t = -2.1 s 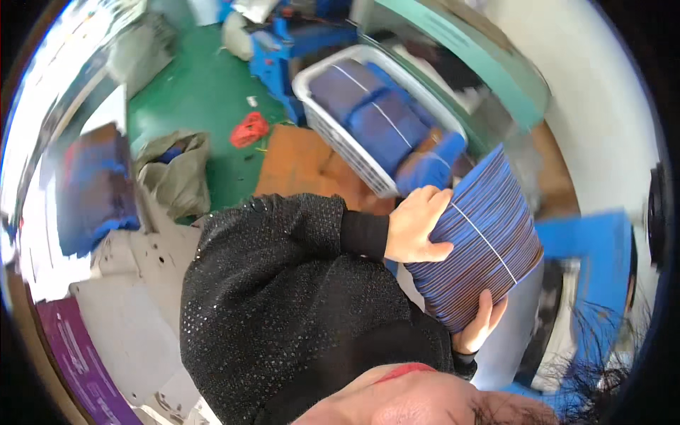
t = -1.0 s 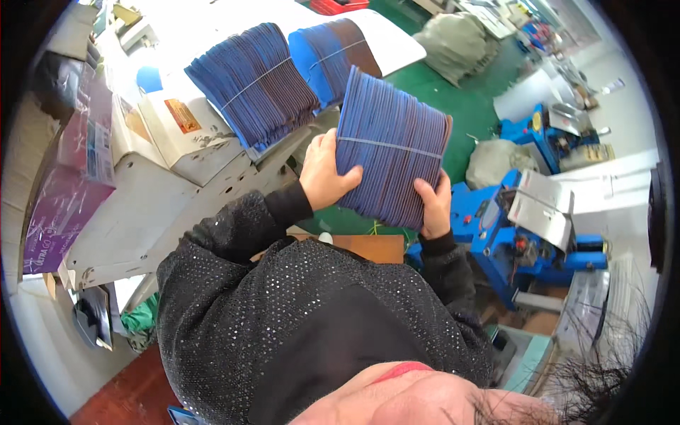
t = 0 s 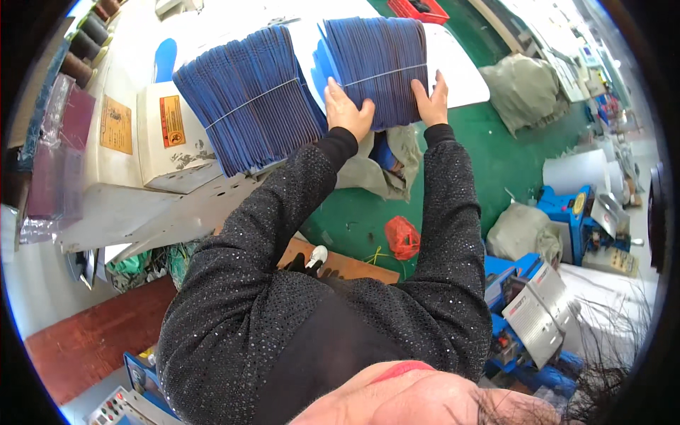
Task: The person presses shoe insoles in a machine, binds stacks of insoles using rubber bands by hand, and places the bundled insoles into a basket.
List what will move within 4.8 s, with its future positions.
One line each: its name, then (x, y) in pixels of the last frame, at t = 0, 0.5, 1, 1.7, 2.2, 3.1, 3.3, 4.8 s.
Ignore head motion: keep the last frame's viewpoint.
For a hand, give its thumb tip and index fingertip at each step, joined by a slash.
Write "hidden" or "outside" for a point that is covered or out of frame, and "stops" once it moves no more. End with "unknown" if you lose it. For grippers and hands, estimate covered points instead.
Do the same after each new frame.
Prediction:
left hand: (366, 102)/(328, 80) (340, 269)/(362, 244) (325, 355)/(351, 359) outside outside outside outside outside
right hand: (414, 83)/(438, 72) (409, 319)/(415, 318) outside outside outside outside outside outside

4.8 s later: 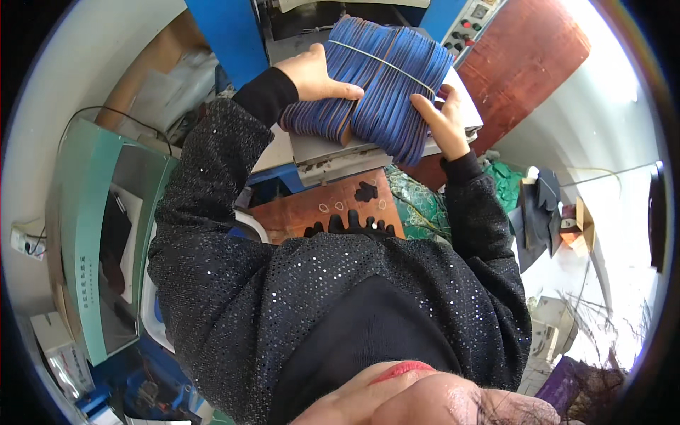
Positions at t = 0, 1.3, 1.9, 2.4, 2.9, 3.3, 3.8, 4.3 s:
stack of blue and brown insoles: (372, 90) (368, 87) (369, 88) (366, 87) (358, 97) (274, 87) (344, 94) (367, 87)
white rubber band: (382, 63) (344, 91) (348, 77) (389, 82) hidden hidden hidden hidden
left hand: (355, 94)/(315, 53) (308, 26)/(295, 30) (330, 33)/(317, 29) (346, 24)/(315, 33) (334, 24)/(309, 34) (269, 21)/(263, 24) (326, 23)/(303, 23) (350, 43)/(290, 38)
right hand: (413, 93)/(433, 85) (357, 45)/(344, 45) (360, 31)/(349, 27) (441, 65)/(449, 69) (473, 153)/(489, 156) (510, 272)/(511, 276) (497, 211)/(496, 204) (405, 104)/(410, 89)

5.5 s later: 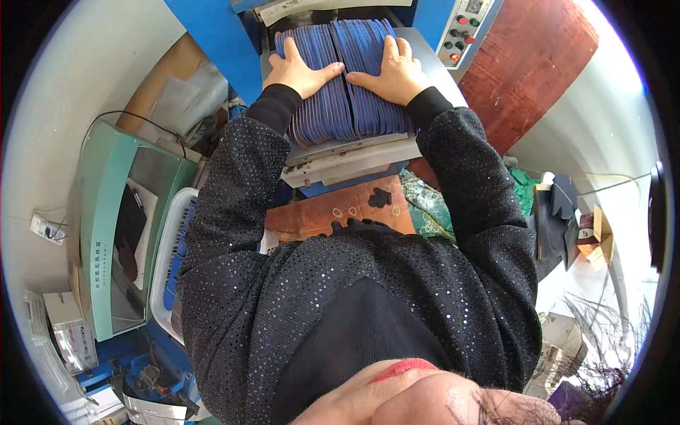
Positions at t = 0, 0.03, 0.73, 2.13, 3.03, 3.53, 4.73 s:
stack of blue and brown insoles: (342, 83) (342, 82) (346, 83) (283, 86) (318, 87) (326, 85) (322, 90)
stack of blue and brown insoles: hidden hidden hidden (544, 276) (564, 257) hidden hidden
left hand: (340, 70)/(283, 39) (339, 70)/(283, 40) (345, 73)/(288, 39) (293, 68)/(266, 42) (343, 79)/(287, 40) (326, 78)/(299, 59) (334, 71)/(300, 55)
right hand: (351, 81)/(391, 36) (352, 81)/(391, 36) (358, 80)/(394, 39) (551, 274)/(550, 280) (451, 112)/(449, 94) (327, 88)/(351, 62) (406, 66)/(405, 66)

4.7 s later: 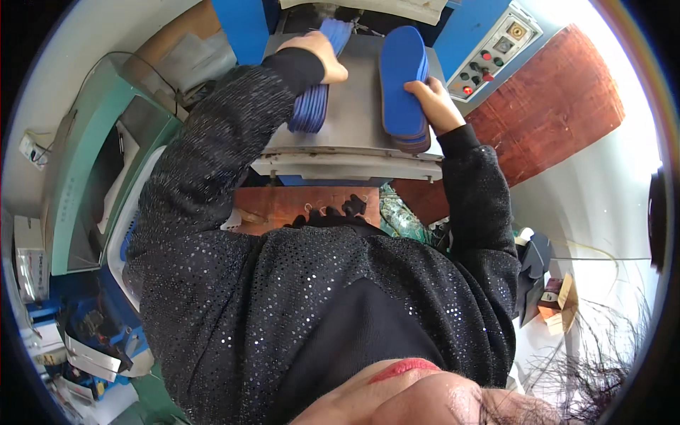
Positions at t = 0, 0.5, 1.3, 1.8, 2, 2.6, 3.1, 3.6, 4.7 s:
stack of blue and brown insoles: (317, 85) (352, 81) (352, 79) (353, 83) (354, 82) (346, 79) (346, 79) (350, 81) (339, 69)
stack of blue and brown insoles: (405, 87) (411, 90) (390, 82) (391, 87) (393, 87) (387, 86) (387, 86) (387, 86) (388, 72)
stack of blue and brown insoles: hidden hidden hidden hidden hidden (313, 65) (302, 81) (302, 55) (310, 82)
stack of blue and brown insoles: hidden hidden hidden hidden hidden (434, 98) (426, 93) (428, 93) (427, 81)
left hand: (333, 69)/(306, 45) (359, 75)/(323, 55) (363, 70)/(339, 44) (360, 59)/(346, 46) (369, 60)/(346, 40) (333, 55)/(306, 18) (315, 76)/(293, 59) (369, 73)/(345, 45) (325, 65)/(305, 41)
right hand: (408, 84)/(409, 84) (416, 90)/(422, 97) (370, 68)/(405, 49) (364, 84)/(403, 52) (376, 73)/(418, 47) (420, 96)/(449, 76) (408, 91)/(437, 74) (409, 84)/(434, 68) (352, 91)/(356, 83)

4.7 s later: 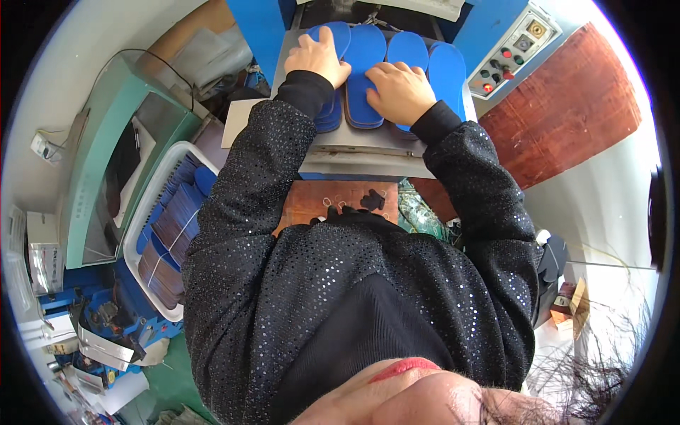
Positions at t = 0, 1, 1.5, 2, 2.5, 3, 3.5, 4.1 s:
stack of blue and brown insoles: (327, 80) (322, 75) (322, 74) (296, 61) stops
stack of blue and brown insoles: (447, 81) (446, 89) (444, 84) (391, 67) stops
sliding metal press tray: (372, 108) (372, 108) (372, 108) (372, 108) (358, 88) (323, 81) (309, 92) (309, 92)
left hand: (343, 63)/(321, 38) (334, 76)/(320, 53) (328, 74)/(315, 43) (239, 116)/(228, 92) (237, 172)/(223, 155) (248, 254)/(233, 246) (256, 242)/(242, 234) (260, 232)/(250, 225)
right hand: (371, 90)/(374, 81) (433, 98)/(459, 81) (443, 97)/(460, 80) (407, 188)/(400, 194) (424, 146)/(406, 153) (400, 84)/(392, 88) (396, 74)/(390, 77) (397, 78)/(392, 82)

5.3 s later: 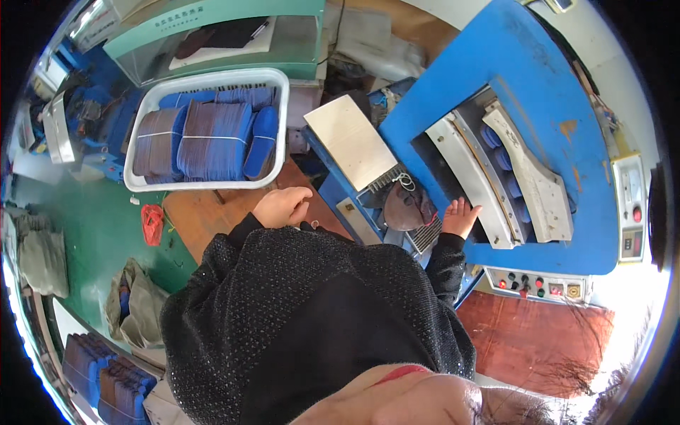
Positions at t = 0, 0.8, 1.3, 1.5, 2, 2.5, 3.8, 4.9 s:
sliding metal press tray: (480, 178) (469, 182) (459, 186) (473, 186) (472, 149) (476, 142) (476, 142) (466, 187)
left hand: (303, 205)/(308, 194) (309, 212)/(315, 203) (326, 202)/(329, 196) (310, 202)/(312, 195) (288, 202)/(287, 195) (293, 202)/(293, 194) (294, 205)/(293, 198) (323, 181)/(331, 163)
right hand: (481, 208)/(466, 198) (476, 216)/(457, 204) (467, 232)/(448, 219) (482, 214)/(465, 201) (484, 190)/(472, 180) (487, 199)/(475, 192) (490, 197)/(476, 189) (461, 214)/(454, 205)

